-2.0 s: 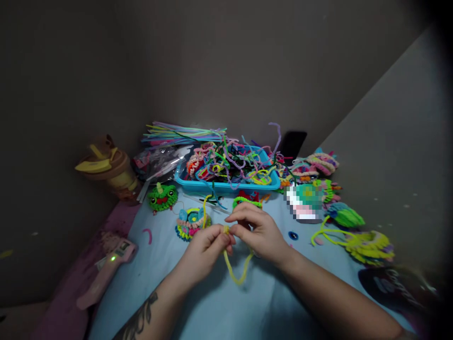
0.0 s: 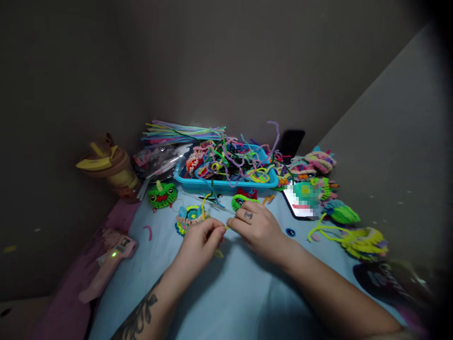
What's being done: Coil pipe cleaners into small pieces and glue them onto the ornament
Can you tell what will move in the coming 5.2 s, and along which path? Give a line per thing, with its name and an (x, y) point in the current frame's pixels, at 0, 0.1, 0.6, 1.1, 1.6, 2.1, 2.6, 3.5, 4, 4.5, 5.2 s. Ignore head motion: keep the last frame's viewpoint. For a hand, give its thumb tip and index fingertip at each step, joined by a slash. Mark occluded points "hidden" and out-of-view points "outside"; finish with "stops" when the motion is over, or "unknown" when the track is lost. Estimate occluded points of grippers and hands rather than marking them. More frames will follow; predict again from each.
yellow pipe cleaner: (224, 230) (225, 230) (239, 234) (262, 205) (238, 216) (251, 181) (258, 167) (254, 169) (235, 174) (211, 157) (238, 153)
left hand: (224, 227)/(225, 238) (224, 227)/(226, 238) (242, 211)/(242, 209) (266, 175)/(253, 187) (260, 182)/(256, 191) (257, 173)/(251, 189) (246, 173)/(246, 179) (242, 172)/(248, 177) (242, 160)/(244, 170) (206, 137)/(203, 143) (245, 158)/(248, 170)
right hand: (233, 222)/(228, 225) (231, 222)/(228, 226) (241, 202)/(244, 206) (262, 163)/(265, 173) (259, 170)/(255, 172) (262, 156)/(260, 159) (264, 162)/(260, 160) (266, 161)/(261, 169) (246, 167)/(243, 156) (231, 180)/(224, 183) (229, 184)/(238, 152)

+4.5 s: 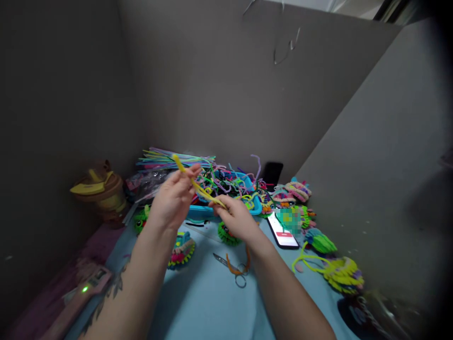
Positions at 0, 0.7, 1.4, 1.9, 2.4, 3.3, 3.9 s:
yellow pipe cleaner: (197, 187) (219, 186) (216, 187) (220, 218) (222, 207) (223, 214) (240, 202)
left hand: (193, 173)/(191, 176) (224, 191)/(228, 200) (219, 193)/(217, 204) (218, 218)/(212, 229) (224, 205)/(221, 215) (220, 212)/(219, 218) (227, 200)/(227, 208)
right hand: (216, 208)/(209, 210) (211, 212)/(219, 185) (224, 203)/(219, 203) (220, 217)/(217, 211) (224, 206)/(228, 209) (227, 210)/(227, 219) (235, 203)/(233, 198)

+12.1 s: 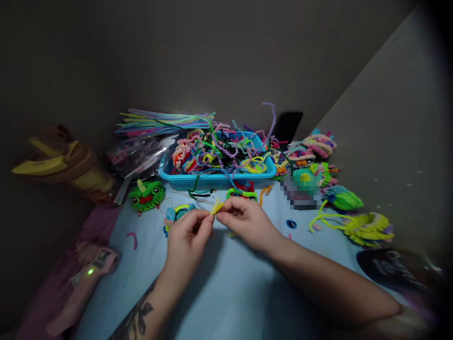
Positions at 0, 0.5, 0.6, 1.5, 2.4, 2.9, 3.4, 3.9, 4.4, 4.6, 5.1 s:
yellow pipe cleaner: (217, 208) (219, 211) (218, 214) (214, 207) (216, 199) (202, 202) (198, 209) (198, 239) (194, 214) (197, 214) (195, 219)
left hand: (214, 217)/(215, 222) (219, 217)/(221, 225) (217, 216)/(223, 228) (210, 216)/(211, 223) (216, 221)/(215, 218) (211, 219)/(212, 216) (211, 222)/(213, 222) (210, 226)/(219, 222) (212, 220)/(213, 225) (215, 221)/(216, 224) (214, 224)/(216, 220)
right hand: (216, 215)/(219, 218) (216, 210)/(226, 217) (215, 211)/(224, 220) (217, 215)/(216, 220) (215, 216)/(212, 216) (217, 216)/(211, 216) (220, 217)/(221, 225) (220, 215)/(225, 223) (218, 217)/(214, 216) (222, 215)/(221, 222) (223, 215)/(226, 225)

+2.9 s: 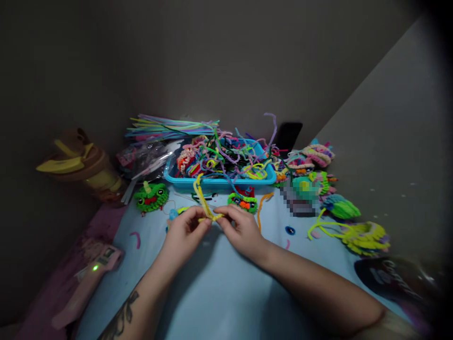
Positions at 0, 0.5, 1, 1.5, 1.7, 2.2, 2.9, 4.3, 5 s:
yellow pipe cleaner: (205, 205) (201, 211) (200, 240) (197, 215) (200, 215) (198, 220) (213, 246) (204, 213) (198, 220)
left hand: (213, 221)/(213, 219) (213, 224)/(214, 225) (211, 228)/(220, 225) (214, 222)/(215, 227) (217, 223)/(218, 227) (215, 226)/(218, 222) (215, 233)/(223, 228) (216, 223)/(208, 235) (216, 225)/(215, 237)
right hand: (219, 219)/(213, 218) (221, 219)/(222, 228) (222, 218)/(226, 225) (219, 219)/(216, 218) (223, 217)/(222, 224) (225, 217)/(227, 227) (223, 223)/(231, 229) (229, 219)/(226, 220) (232, 214)/(228, 217)

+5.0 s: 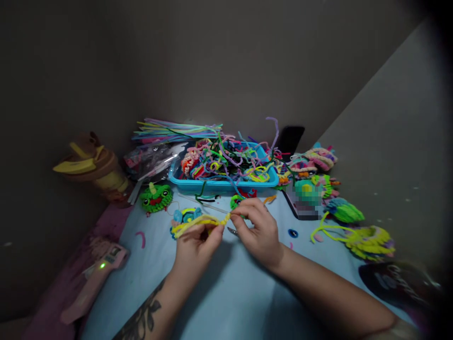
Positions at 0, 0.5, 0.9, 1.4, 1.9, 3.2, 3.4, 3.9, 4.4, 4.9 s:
yellow pipe cleaner: (202, 220) (206, 234) (210, 240) (208, 211) (204, 225) (205, 221) (206, 235) (217, 236) (214, 211) (224, 217)
left hand: (220, 226)/(219, 238) (215, 225)/(220, 229) (215, 227)/(220, 228) (222, 224)/(218, 230) (218, 226)/(225, 222) (218, 226)/(217, 216) (218, 227)/(222, 220) (211, 229)/(222, 220) (222, 224)/(214, 208) (226, 229)/(221, 223)
right hand: (235, 216)/(232, 218) (227, 215)/(228, 221) (224, 216)/(228, 223) (229, 219)/(225, 221) (232, 219)/(232, 226) (229, 218)/(230, 225) (229, 218)/(236, 228) (223, 216)/(229, 225) (220, 221)/(224, 225) (226, 222)/(225, 202)

